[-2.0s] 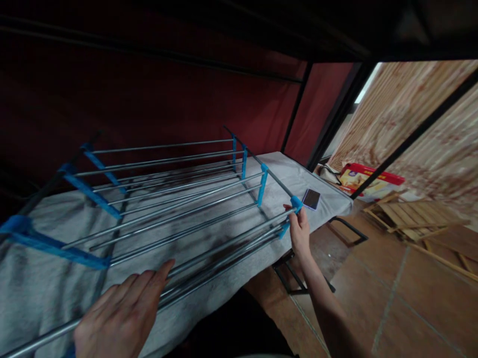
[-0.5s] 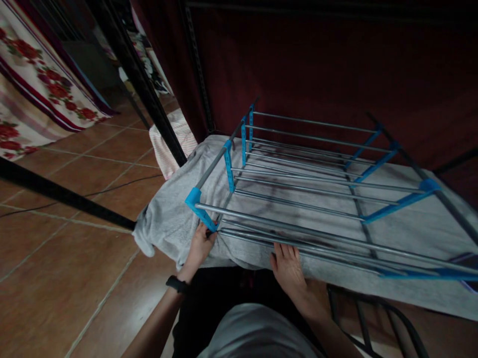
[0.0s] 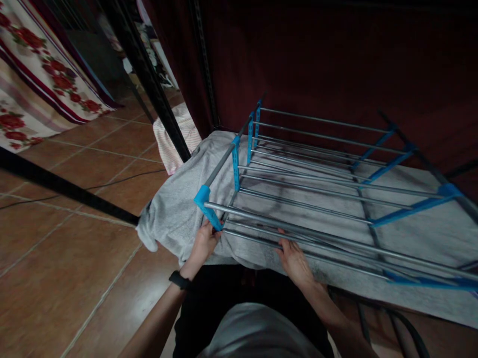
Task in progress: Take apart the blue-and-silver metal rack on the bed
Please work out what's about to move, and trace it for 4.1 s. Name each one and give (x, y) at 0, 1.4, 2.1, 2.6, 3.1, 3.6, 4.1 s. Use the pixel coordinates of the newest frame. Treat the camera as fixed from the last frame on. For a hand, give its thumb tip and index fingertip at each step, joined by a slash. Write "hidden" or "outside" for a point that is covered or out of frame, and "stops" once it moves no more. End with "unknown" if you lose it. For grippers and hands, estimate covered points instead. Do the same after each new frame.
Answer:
left hand: (221, 232)/(223, 227) (231, 239)/(232, 232) (232, 240)/(233, 233) (231, 240)/(234, 233) (237, 243)/(234, 239) stops
right hand: (279, 250)/(276, 243) (289, 254)/(287, 250) (290, 254)/(286, 244) (291, 255)/(285, 244) (289, 255)/(284, 247) (288, 255)/(283, 246) (288, 255)/(284, 252)

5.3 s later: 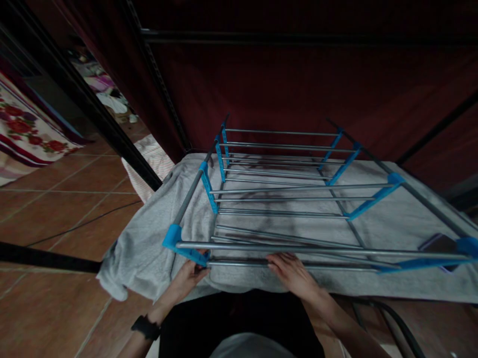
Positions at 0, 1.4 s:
left hand: (208, 268)/(210, 254) (218, 217)/(219, 214)
right hand: (272, 266)/(266, 262) (268, 218)/(261, 219)

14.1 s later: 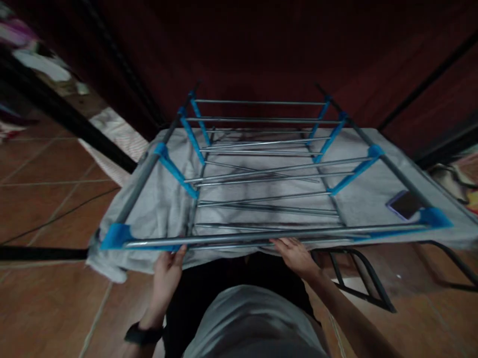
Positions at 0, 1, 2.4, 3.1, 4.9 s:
blue-and-silver metal rack: (261, 179) (257, 179) (265, 184) (265, 184) (250, 177)
left hand: (186, 248)/(184, 252) (183, 242)/(180, 238) (179, 251)/(180, 241) (178, 251)/(182, 247) unknown
right hand: (280, 249)/(269, 243) (260, 236)/(250, 233) (169, 252)/(174, 242) (171, 251)/(178, 245) (198, 246)/(204, 238)

